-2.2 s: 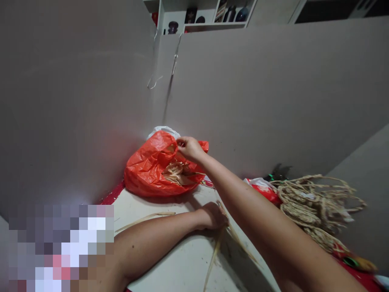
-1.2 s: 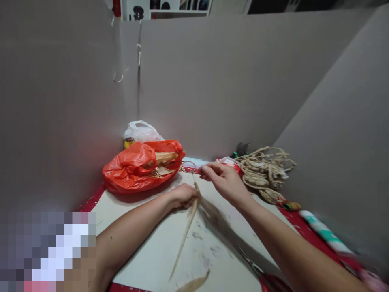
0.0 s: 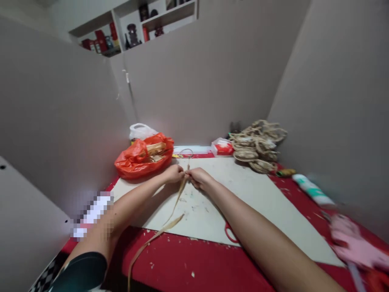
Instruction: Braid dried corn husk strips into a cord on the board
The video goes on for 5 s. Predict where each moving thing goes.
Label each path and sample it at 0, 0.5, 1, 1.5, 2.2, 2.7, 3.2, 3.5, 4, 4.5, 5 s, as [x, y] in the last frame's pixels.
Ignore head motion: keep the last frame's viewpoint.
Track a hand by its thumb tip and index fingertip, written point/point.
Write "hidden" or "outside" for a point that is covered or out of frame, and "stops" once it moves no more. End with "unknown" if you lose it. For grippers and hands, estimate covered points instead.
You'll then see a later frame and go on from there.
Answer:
long narrow corn husk strip: [155, 236] [155, 236] [158, 230] [190, 215] [190, 215] [191, 218] [215, 195] [213, 203] [215, 203] [214, 205] [216, 202]
left hand: [187, 174]/[185, 178] [192, 185]/[188, 188] [179, 206]/[178, 208] [187, 165]/[188, 169] [192, 172]/[193, 173] stops
right hand: [185, 171]/[190, 174] [184, 167]/[183, 167] [188, 170]/[190, 172] [188, 171]/[191, 172] [192, 175]/[194, 178] [190, 192]/[199, 197] [197, 170]/[198, 169] [195, 168]/[197, 172] [196, 170]/[197, 174] [194, 172]/[197, 174] [194, 173]/[197, 178]

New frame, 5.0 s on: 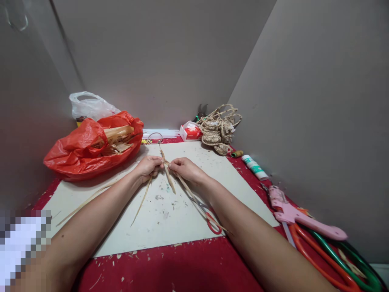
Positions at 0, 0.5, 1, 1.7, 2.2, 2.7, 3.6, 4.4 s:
long narrow corn husk strip: [193, 197] [192, 194] [176, 213] hidden hidden hidden hidden hidden
left hand: [165, 164]/[164, 163] [167, 164]/[166, 164] [165, 162]/[165, 162] [166, 164]/[163, 163] [163, 165]/[163, 165] [169, 175]/[170, 171] [167, 165]/[165, 170] [167, 166]/[161, 168]
right hand: [167, 166]/[171, 171] [166, 166]/[167, 170] [160, 167]/[159, 174] [161, 161]/[167, 168] [162, 164]/[164, 168] [162, 168]/[169, 168] [167, 168]/[171, 173] [165, 169]/[164, 174]

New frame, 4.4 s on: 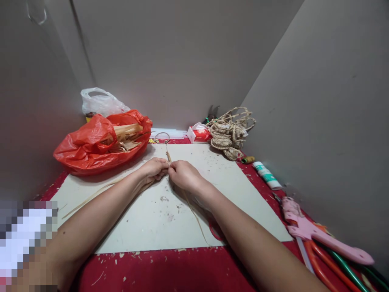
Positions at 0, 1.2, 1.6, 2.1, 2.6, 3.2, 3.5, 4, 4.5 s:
left hand: [174, 166]/[168, 168] [170, 172]/[165, 172] [172, 176]/[172, 181] [164, 163]/[164, 169] [173, 164]/[168, 172] [173, 169]/[167, 173] [173, 168]/[167, 172] [176, 170]/[168, 172] [175, 171]/[168, 172]
right hand: [171, 169]/[170, 174] [167, 167]/[174, 173] [166, 167]/[175, 170] [166, 169]/[170, 171] [169, 169]/[172, 174] [173, 172]/[174, 179] [169, 174]/[171, 183] [175, 166]/[180, 176] [168, 166]/[178, 174]

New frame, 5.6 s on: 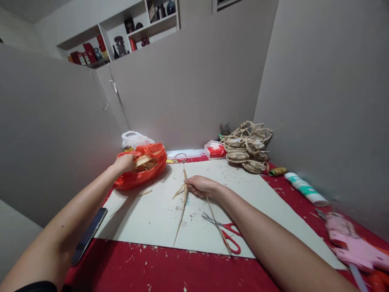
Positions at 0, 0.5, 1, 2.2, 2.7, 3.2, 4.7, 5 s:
wide dried corn husk leaf: [142, 161] [126, 155] [86, 128] [134, 159] stops
left hand: [137, 164]/[137, 161] [116, 169]/[114, 168] [98, 148]/[97, 148] [164, 185]/[161, 187] [186, 183]/[182, 183] [183, 182]/[180, 184] [185, 183]/[183, 186] [188, 185]/[186, 188]

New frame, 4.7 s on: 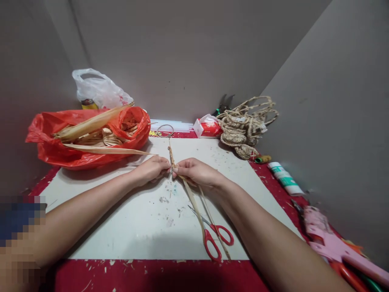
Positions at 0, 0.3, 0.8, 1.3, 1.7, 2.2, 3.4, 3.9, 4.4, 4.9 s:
left hand: [171, 168]/[169, 173] [176, 170]/[173, 175] [174, 171]/[173, 175] [178, 170]/[172, 176] [177, 168]/[171, 173] [175, 170]/[171, 177] [173, 170]/[167, 176] [172, 172]/[168, 176] [177, 171]/[169, 175] [176, 173]/[173, 179]
right hand: [172, 172]/[175, 177] [176, 173]/[178, 179] [180, 173]/[182, 183] [168, 190]/[171, 197] [172, 160]/[179, 174] [171, 168]/[182, 175] [174, 176]/[176, 184] [174, 177]/[175, 186] [169, 182]/[183, 195] [169, 170]/[180, 179]

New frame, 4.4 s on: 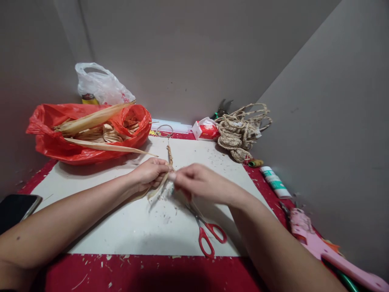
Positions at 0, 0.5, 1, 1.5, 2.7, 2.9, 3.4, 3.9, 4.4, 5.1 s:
left hand: [176, 171]/[168, 173] [175, 172]/[172, 178] [166, 185]/[166, 186] [172, 168]/[167, 179] [175, 173]/[171, 178] [176, 172]/[172, 178] [168, 176]/[163, 183] [174, 196]/[167, 204] [171, 171]/[167, 182] [170, 175]/[168, 183]
right hand: [168, 180]/[181, 193] [168, 168]/[179, 178] [168, 173]/[179, 178] [169, 173]/[174, 178] [169, 181]/[178, 195] [172, 163]/[178, 178] [166, 172]/[175, 180] [166, 176]/[168, 180] [168, 175]/[171, 181] [171, 181]/[175, 192]

